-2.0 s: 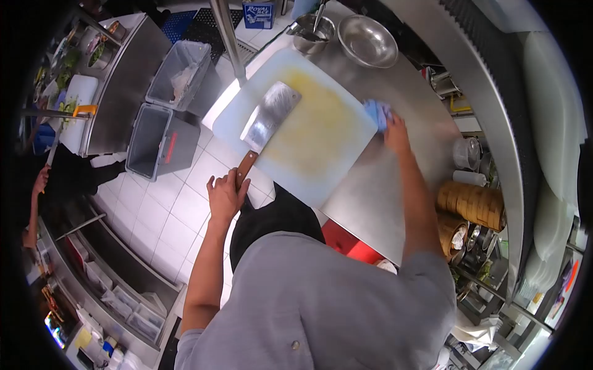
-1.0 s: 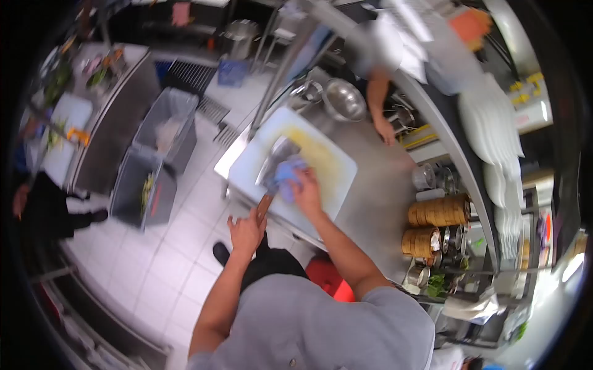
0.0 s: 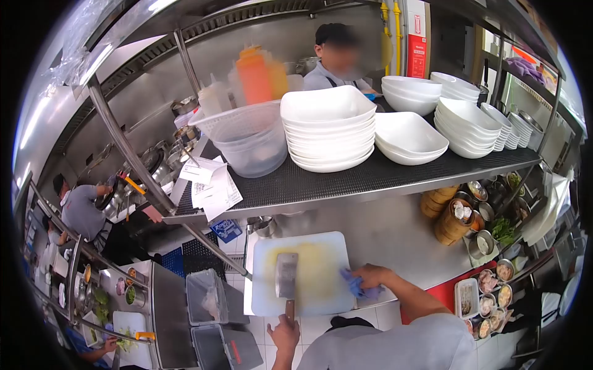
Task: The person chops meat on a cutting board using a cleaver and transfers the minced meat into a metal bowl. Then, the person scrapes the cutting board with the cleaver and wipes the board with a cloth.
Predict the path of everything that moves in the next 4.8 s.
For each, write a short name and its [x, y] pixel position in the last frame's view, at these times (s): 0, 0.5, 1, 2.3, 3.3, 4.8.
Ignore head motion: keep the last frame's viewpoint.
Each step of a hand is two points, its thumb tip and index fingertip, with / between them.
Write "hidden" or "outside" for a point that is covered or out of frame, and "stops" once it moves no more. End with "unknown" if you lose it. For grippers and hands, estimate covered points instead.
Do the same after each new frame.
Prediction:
blue and purple cloth: [359, 284] [287, 272] [315, 249] [262, 252] [366, 290] [339, 288]
left hand: [295, 322]/[285, 317] [301, 324]/[291, 320] [301, 329]/[291, 326] [293, 329]/[297, 335] [286, 368]/outside outside
right hand: [359, 291]/[346, 280] [296, 285]/[287, 281] [324, 254]/[319, 248] [270, 252]/[269, 251] [370, 294]/[368, 282] [358, 312]/[358, 306]

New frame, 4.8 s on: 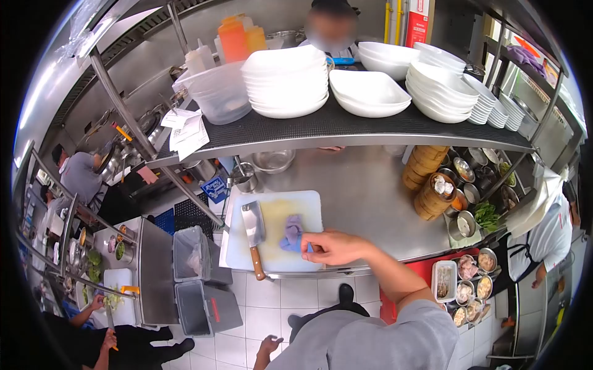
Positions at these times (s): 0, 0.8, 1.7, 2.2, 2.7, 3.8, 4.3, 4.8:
blue and purple cloth: [294, 235] [319, 235] [348, 203] [398, 201] [349, 232] hidden [347, 218] outside
left hand: [282, 336]/[276, 338] [293, 289]/[288, 285] [319, 294]/[312, 290] [295, 279]/[289, 272] [306, 298]/[302, 292] [319, 257]/[314, 252] [319, 259]/[318, 254] [389, 300]/[394, 295]
right hand: [308, 261]/[310, 256] [329, 229]/[324, 219] [336, 218]/[328, 207] [444, 207]/[438, 140] [342, 220]/[342, 204] [334, 190]/[333, 184] [340, 225]/[338, 219] outside

